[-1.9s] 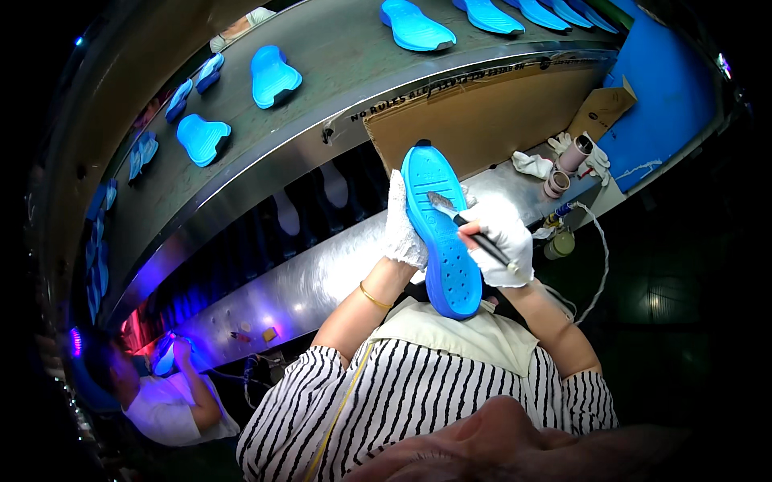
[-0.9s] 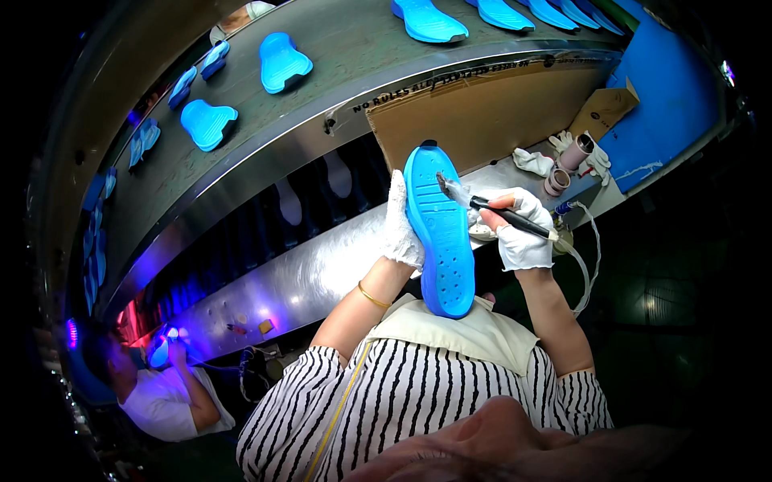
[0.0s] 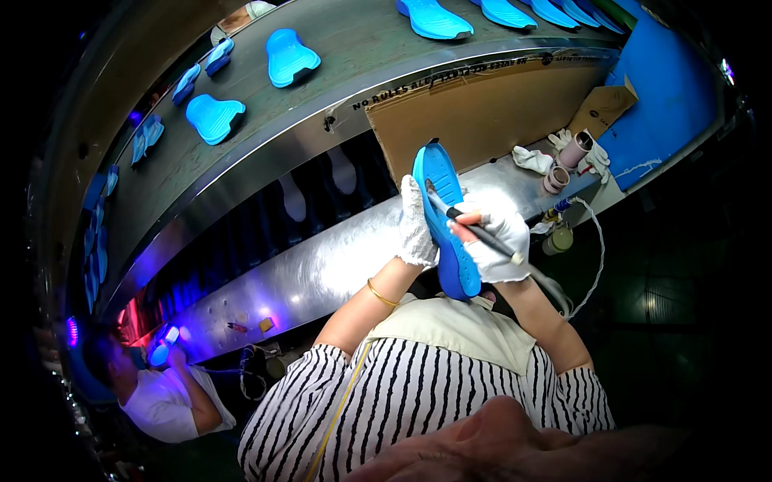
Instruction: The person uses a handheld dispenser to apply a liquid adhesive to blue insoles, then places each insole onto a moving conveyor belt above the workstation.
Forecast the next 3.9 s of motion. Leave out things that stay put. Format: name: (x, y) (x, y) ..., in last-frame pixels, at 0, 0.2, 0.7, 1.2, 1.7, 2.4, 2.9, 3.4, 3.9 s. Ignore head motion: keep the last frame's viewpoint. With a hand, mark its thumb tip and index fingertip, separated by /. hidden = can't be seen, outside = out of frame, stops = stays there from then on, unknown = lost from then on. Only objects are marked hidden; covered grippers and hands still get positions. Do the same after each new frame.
black brush dispenser with hose: (475, 229) (479, 222) (497, 209) (472, 242) (506, 195) (469, 216) (432, 215) (414, 204) (407, 195)
blue insole with black toe tip: (445, 221) (445, 221) (442, 224) (440, 219) (454, 225) (430, 219) (389, 216) (353, 212) (317, 182)
left hand: (401, 180)/(447, 174) (399, 178)/(447, 174) (386, 171)/(452, 166) (389, 166)/(454, 164) (401, 178)/(454, 169) (374, 178)/(436, 167) (334, 184)/(384, 166) (314, 225)/(369, 196) (279, 208)/(340, 152)
right hand: (453, 226)/(460, 219) (460, 226)/(469, 216) (485, 210)/(490, 200) (463, 244)/(466, 236) (493, 192)/(507, 183) (452, 221)/(461, 208) (422, 221)/(427, 212) (406, 214)/(407, 204) (396, 205)/(396, 198)

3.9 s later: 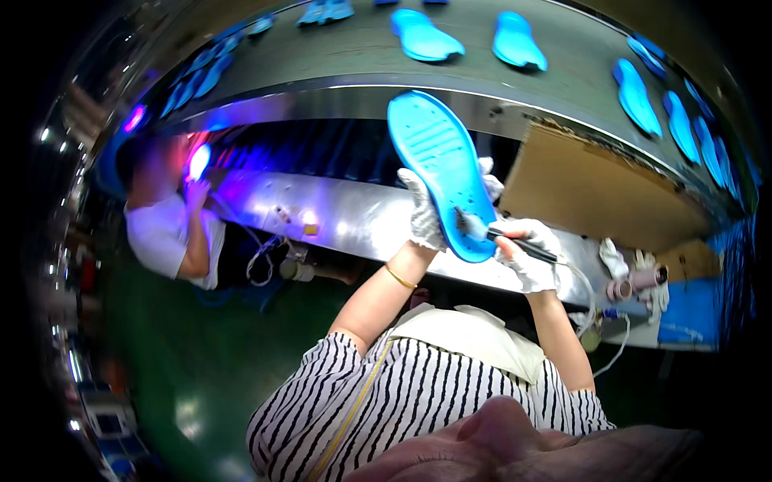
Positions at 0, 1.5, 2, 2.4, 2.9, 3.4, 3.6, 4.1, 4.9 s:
black brush dispenser with hose: (511, 241) (558, 281) (587, 286) (590, 275) (550, 298) (574, 297) (564, 299) (536, 317) (541, 335)
blue insole with black toe tip: (444, 174) (539, 219) (513, 186) (534, 262) (530, 246) (544, 228) (554, 225) (559, 202) (574, 220)
left hand: (395, 174)/(481, 159) (572, 195)/(563, 215) (527, 149)/(557, 170) (536, 229)/(561, 253) (521, 203)/(561, 229) (514, 196)/(566, 219) (521, 205)/(570, 229) (516, 193)/(572, 208) (544, 191)/(587, 229)
right hand: (496, 243)/(501, 236) (543, 289)/(546, 284) (574, 284)/(585, 280) (576, 262)/(586, 263) (536, 290)/(549, 279) (562, 290)/(572, 286) (552, 292)/(562, 293) (519, 310)/(528, 308) (526, 336)/(536, 333)

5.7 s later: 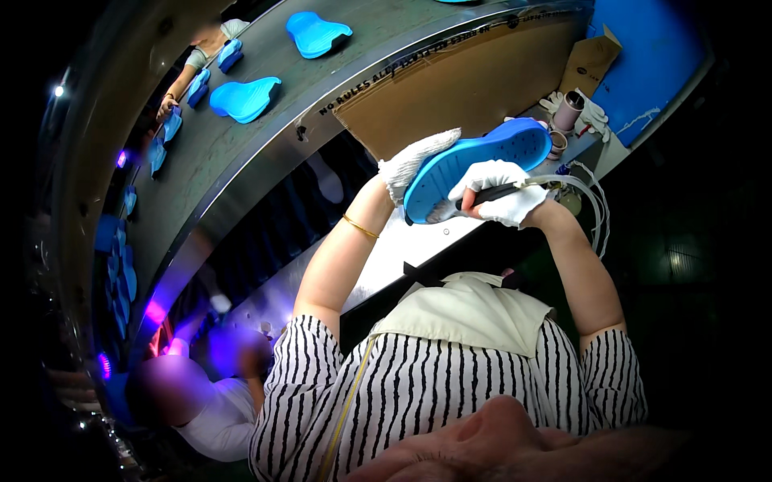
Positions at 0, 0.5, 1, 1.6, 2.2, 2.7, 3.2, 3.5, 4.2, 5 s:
black brush dispenser with hose: (480, 196) (517, 181) (493, 185) (488, 148) (506, 105) (535, 147) (526, 161) (523, 149) (476, 156) (490, 198)
blue insole with black toe tip: (475, 160) (472, 163) (449, 127) (456, 132) (456, 121) outside stops
blue insole with black toe tip: (244, 99) (244, 99) (244, 99) (244, 99) (244, 99) (244, 99) (225, 78) (247, 122) (456, 193) (410, 222)
left hand: (450, 135)/(464, 147) (450, 130)/(465, 147) (410, 124)/(461, 126) (417, 133)/(453, 128) (417, 115)/(466, 118) (370, 6)/outside (297, 70)/(289, 57) (146, 126)/(182, 131) (384, 157)/(448, 150) (383, 170)/(436, 172)
right hand: (472, 213)/(472, 206) (511, 197)/(513, 191) (469, 193)/(469, 191) (468, 144)/(469, 144) (501, 113)/(501, 105) (518, 148)/(525, 142) (514, 167)/(518, 154) (511, 150)/(517, 138) (459, 158)/(467, 146) (476, 205)/(482, 195)

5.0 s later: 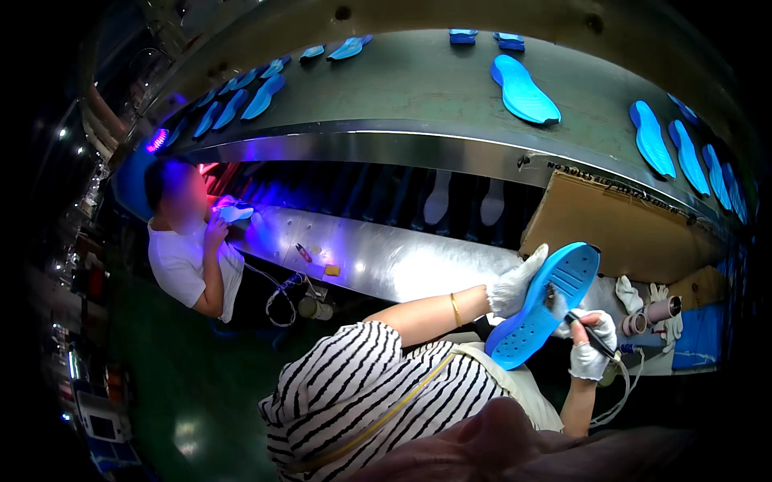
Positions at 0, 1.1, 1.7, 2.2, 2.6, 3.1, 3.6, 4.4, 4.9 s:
black brush dispenser with hose: (584, 329) (580, 324) (563, 342) (560, 343) (579, 341) (602, 328) (592, 328) (601, 338) (559, 344)
blue insole with black toe tip: (544, 305) (555, 229) (595, 280) (576, 280) (571, 265) (547, 299) (566, 304) (585, 283) (595, 248)
left hand: (545, 245)/(570, 279) (510, 207)/(593, 223) (595, 252)/(605, 273) (605, 258)/(597, 266) (594, 233)/(591, 254) (557, 259)/(576, 285) (559, 255)/(587, 280) (550, 248)/(594, 279) (551, 231)/(599, 248)
right hand: (573, 324)/(582, 322) (569, 327)/(578, 324) (553, 346)/(557, 343) (549, 345)/(551, 342) (569, 346)/(573, 345) (593, 320)/(606, 322) (581, 321)/(593, 318) (591, 329)/(597, 329) (553, 339)/(558, 339)

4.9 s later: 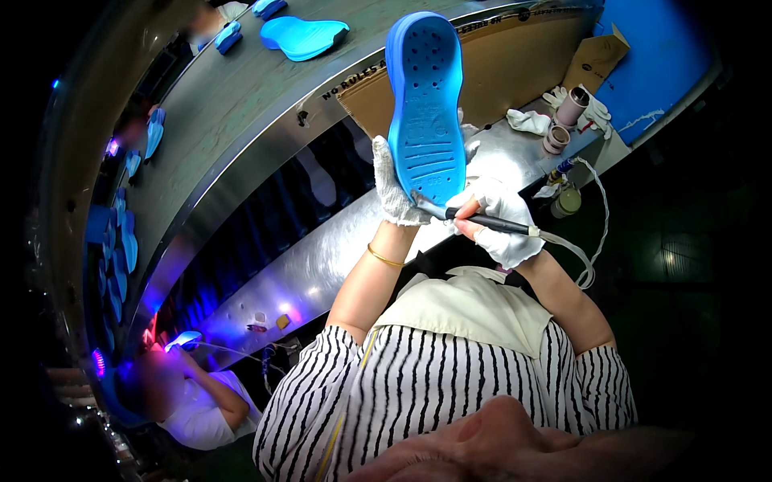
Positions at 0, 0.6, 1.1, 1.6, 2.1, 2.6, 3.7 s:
black brush dispenser with hose: (475, 218) (489, 212) (472, 203) (509, 184) (517, 180) (502, 174) (527, 92)
blue insole with black toe tip: (427, 111) (428, 112) (475, 137) (478, 170) (476, 145) (452, 130) (455, 117)
left hand: (369, 137)/(436, 107) (368, 121)/(443, 109) (435, 116)/(454, 128) (469, 135)/(478, 149) (433, 121)/(464, 138) (404, 131)/(451, 126) (413, 112)/(468, 118)
right hand: (464, 219)/(468, 215) (481, 226)/(481, 217) (472, 219)/(464, 213) (494, 207)/(493, 205) (507, 194)/(507, 188) (479, 176)/(477, 174) (502, 97)/(508, 88)

